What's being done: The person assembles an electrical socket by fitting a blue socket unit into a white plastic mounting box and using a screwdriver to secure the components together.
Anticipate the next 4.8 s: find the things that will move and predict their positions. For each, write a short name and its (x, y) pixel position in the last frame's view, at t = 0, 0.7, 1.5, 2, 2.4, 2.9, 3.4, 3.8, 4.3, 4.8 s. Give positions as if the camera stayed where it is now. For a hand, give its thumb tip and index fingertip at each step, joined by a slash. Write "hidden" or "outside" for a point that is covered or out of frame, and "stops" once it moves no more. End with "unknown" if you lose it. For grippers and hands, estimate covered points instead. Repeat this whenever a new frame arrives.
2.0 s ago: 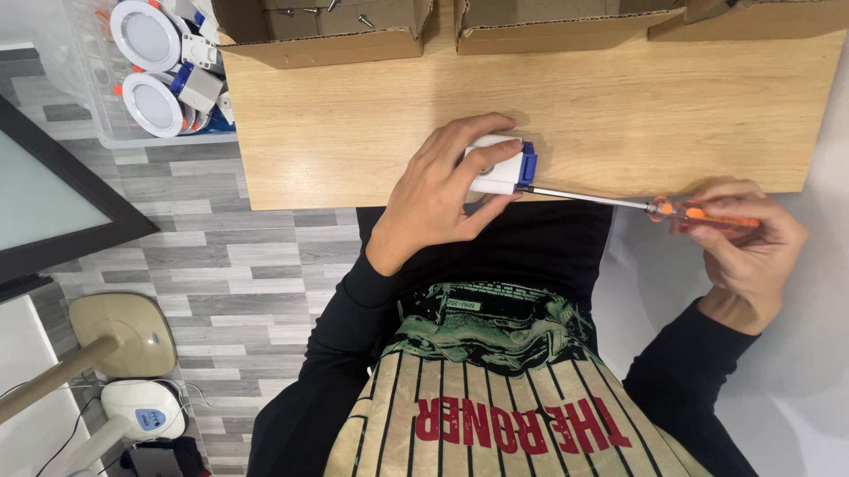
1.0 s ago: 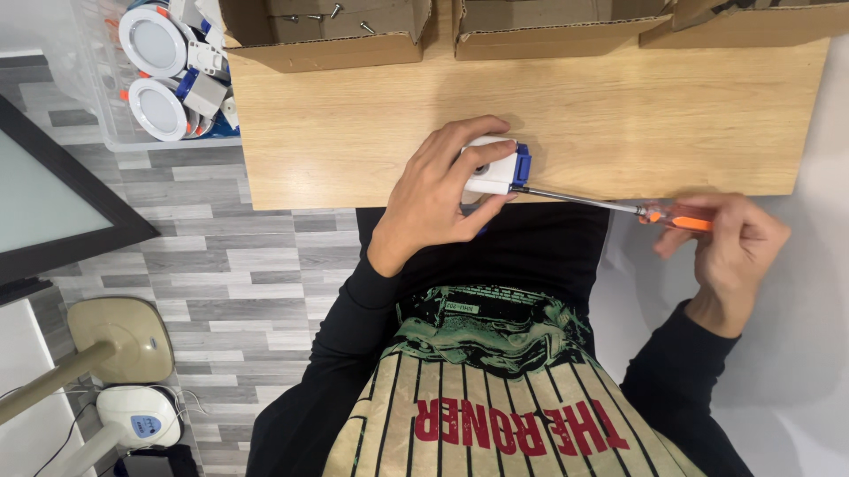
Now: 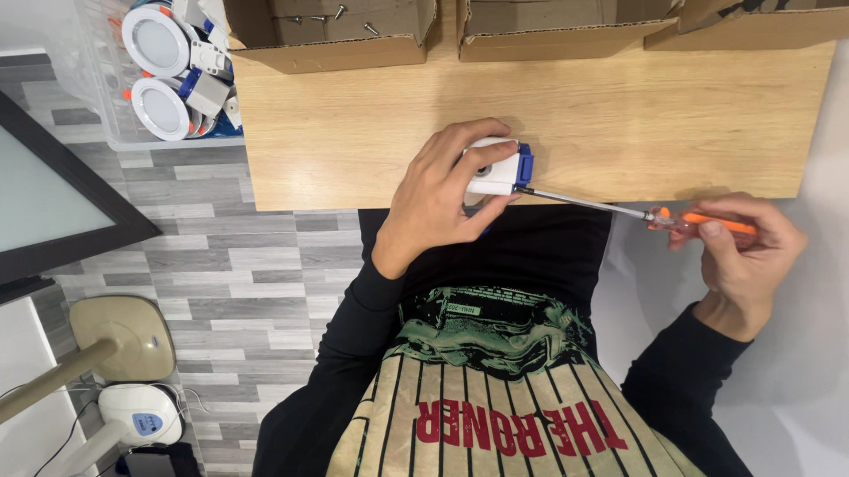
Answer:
orange-handled screwdriver: (645, 216) (642, 215) (648, 209) (650, 212) (647, 211) (649, 207) (642, 213) (648, 211) (664, 207) (674, 208)
small metal screw: hidden hidden hidden hidden hidden (512, 189) (512, 189) (510, 187) (534, 175) hidden
left hand: (515, 189)/(510, 148) (515, 189)/(510, 148) (515, 188)/(508, 148) (512, 191)/(510, 147) (511, 193)/(510, 147) (511, 192)/(510, 148) (511, 192)/(510, 149) (516, 199)/(496, 129) (541, 217)/(530, 165) (545, 186)/(557, 178)
right hand: (702, 222)/(705, 206) (715, 199)/(691, 205) (699, 219)/(710, 194) (700, 229)/(719, 212) (725, 209)/(706, 199) (705, 227)/(725, 218) (694, 226)/(697, 211) (689, 239)/(717, 247) (710, 235)/(739, 248) (722, 237)/(753, 249)

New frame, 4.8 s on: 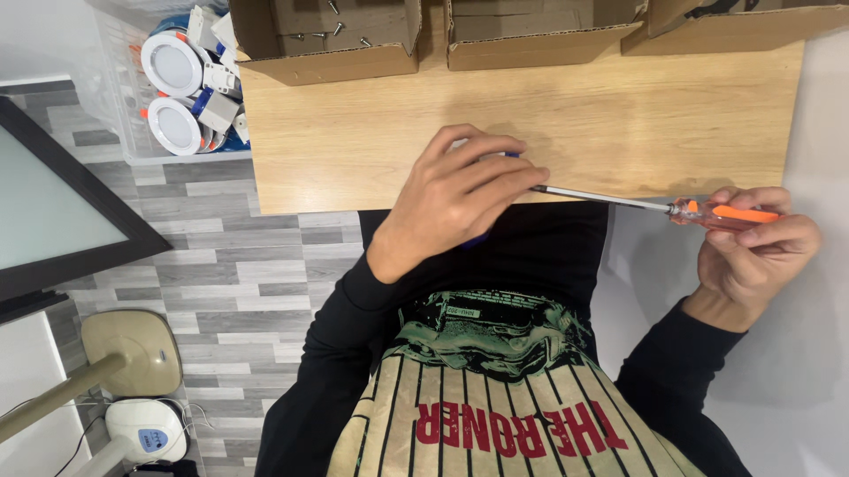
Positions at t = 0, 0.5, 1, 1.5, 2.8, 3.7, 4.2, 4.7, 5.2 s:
orange-handled screwdriver: (665, 208) (701, 200) (717, 178) (664, 199) (628, 208) (623, 209) (628, 204) (628, 205) (621, 211)
left hand: (533, 183)/(543, 174) (380, 8)/outside (501, 181)/(491, 115) (510, 198)/(497, 162) (517, 206)/(510, 159) (517, 204)/(510, 160) (517, 205)/(510, 161) stops
right hand: (712, 234)/(743, 245) (754, 228)/(774, 230) (742, 197)/(780, 204) (749, 204)/(750, 202) (692, 206)/(678, 206) (682, 209)/(680, 196) (668, 230)/(696, 204) (685, 207)/(689, 201) (700, 195)/(671, 206)

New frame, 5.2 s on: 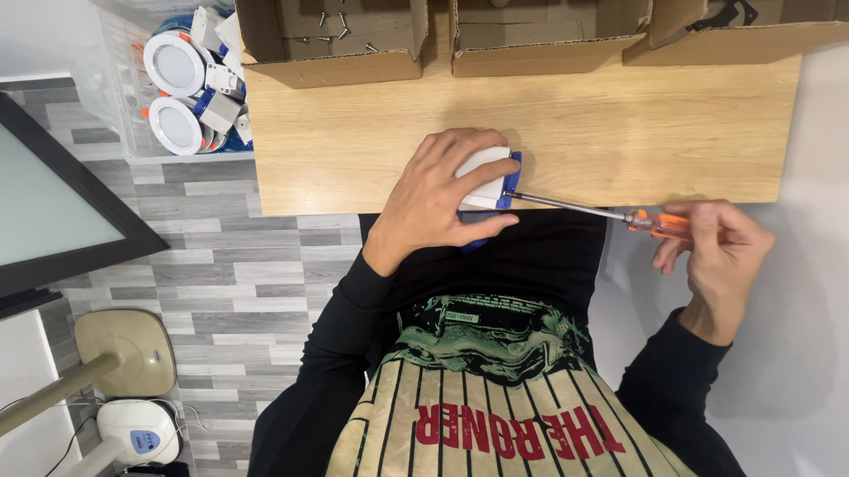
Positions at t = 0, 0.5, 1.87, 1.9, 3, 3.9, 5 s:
orange-handled screwdriver: (622, 217) (636, 213) (633, 221) (635, 220) (626, 222) (632, 220) (658, 214)
left hand: (519, 215)/(515, 166) (497, 198)/(515, 168) (500, 199)/(515, 168) (501, 199)/(515, 168) (501, 198)/(514, 168) (507, 201)/(514, 165) (393, 33)/(394, 32)
right hand: (700, 203)/(671, 213) (678, 232)/(708, 216) (686, 235)/(697, 224) (685, 237)/(700, 225) (692, 209)/(666, 219) (677, 233)/(687, 224) (703, 242)/(722, 245)

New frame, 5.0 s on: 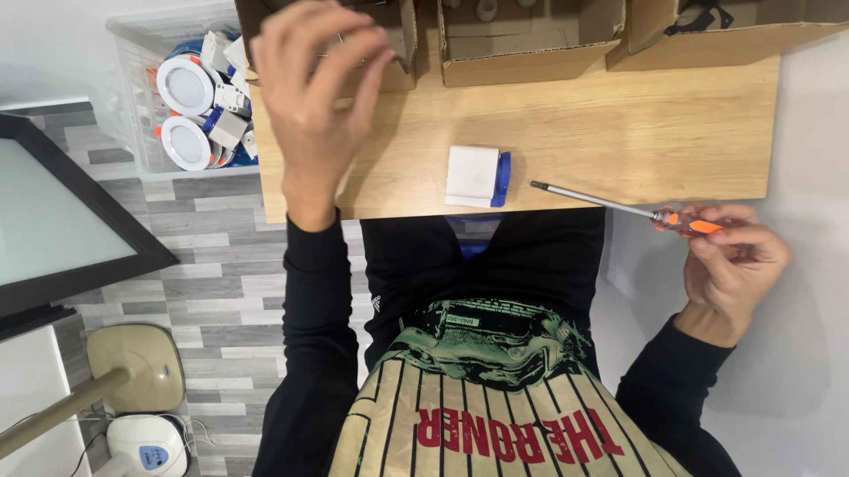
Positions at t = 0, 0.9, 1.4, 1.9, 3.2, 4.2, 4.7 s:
orange-handled screwdriver: (650, 215) (654, 211) (639, 211) (631, 208) stops
left hand: (381, 48)/(381, 48) (514, 196)/(499, 153) (511, 197)/(499, 176) (508, 195)/(512, 174) stops
right hand: (695, 241)/(714, 244) (727, 223)/(735, 216) (714, 223)/(721, 215) (706, 209)/(695, 205) (670, 233)/(694, 221) (687, 211)/(677, 191) (671, 228)/(697, 215)

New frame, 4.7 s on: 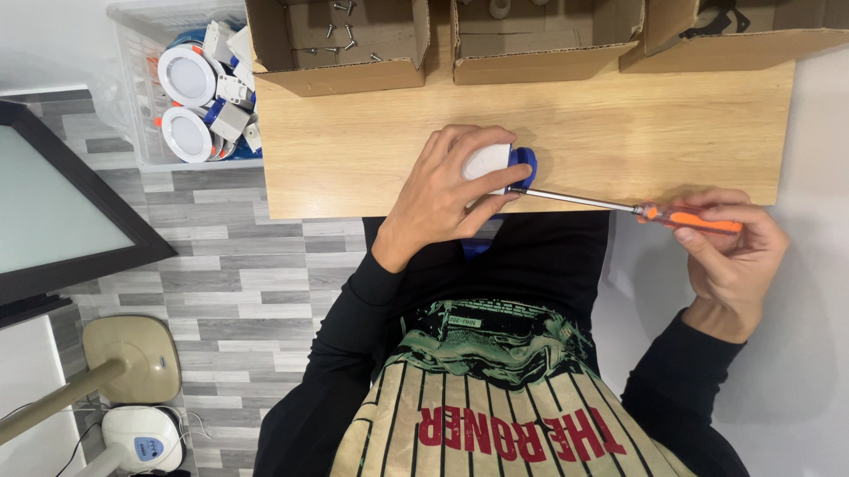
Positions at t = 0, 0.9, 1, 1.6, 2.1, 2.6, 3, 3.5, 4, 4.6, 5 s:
orange-handled screwdriver: (633, 209) (633, 208) (631, 211) (634, 211) (630, 215) (631, 207) (631, 212) (648, 215) (658, 215) (664, 213) (664, 203)
left hand: (515, 190)/(527, 171) (517, 192)/(528, 172) (517, 192)/(529, 172) (518, 193)/(529, 171) (507, 191)/(527, 172) (505, 188)/(527, 170) (506, 187)/(525, 171) (514, 189)/(523, 170) (517, 187)/(511, 178) (457, 124)/(442, 124) (527, 195)/(505, 144)
right hand: (677, 231)/(704, 219) (682, 233)/(698, 208) (700, 216)/(680, 202) (678, 236)/(698, 212) (680, 220)/(685, 214) (690, 221)/(694, 197) (684, 220)/(693, 212) (693, 240)/(717, 236) (707, 242)/(729, 241) (714, 241)/(733, 236) (740, 226)/(749, 215)

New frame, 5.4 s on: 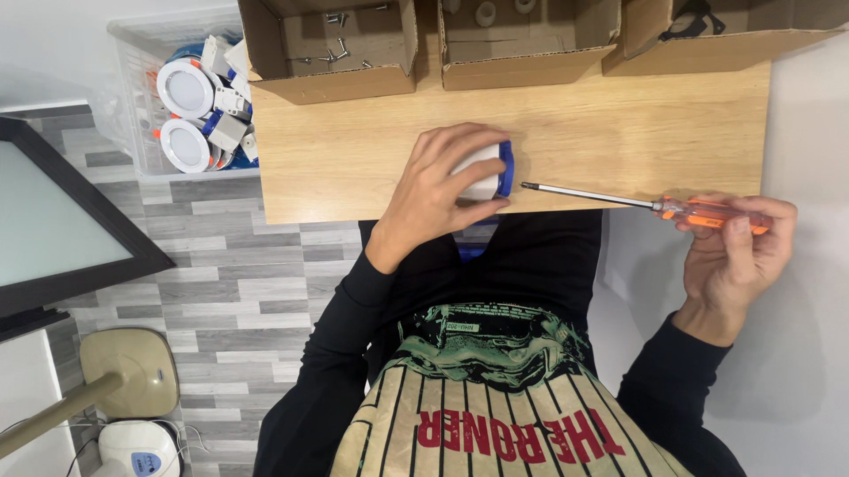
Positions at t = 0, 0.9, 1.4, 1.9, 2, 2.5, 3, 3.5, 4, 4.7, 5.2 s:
orange-handled screwdriver: (651, 205) (622, 204) (620, 207) stops
left hand: (513, 199)/(503, 169) (504, 194)/(509, 177) (504, 194)/(509, 177) (503, 194)/(509, 177) (503, 194)/(509, 177) (505, 194)/(510, 177) (505, 195)/(509, 179) (505, 194)/(508, 180) (505, 194)/(508, 181) (497, 199)/(505, 183) (495, 196)/(502, 181)
right hand: (736, 213)/(739, 208) (702, 202)/(691, 203) (669, 224)/(689, 214) (681, 202)/(667, 205) (678, 209)/(671, 207) (660, 224)/(672, 203) (666, 227)/(690, 217) (680, 204)/(671, 215) (666, 230)/(685, 208) (663, 229)/(688, 213) (673, 202)/(676, 206)

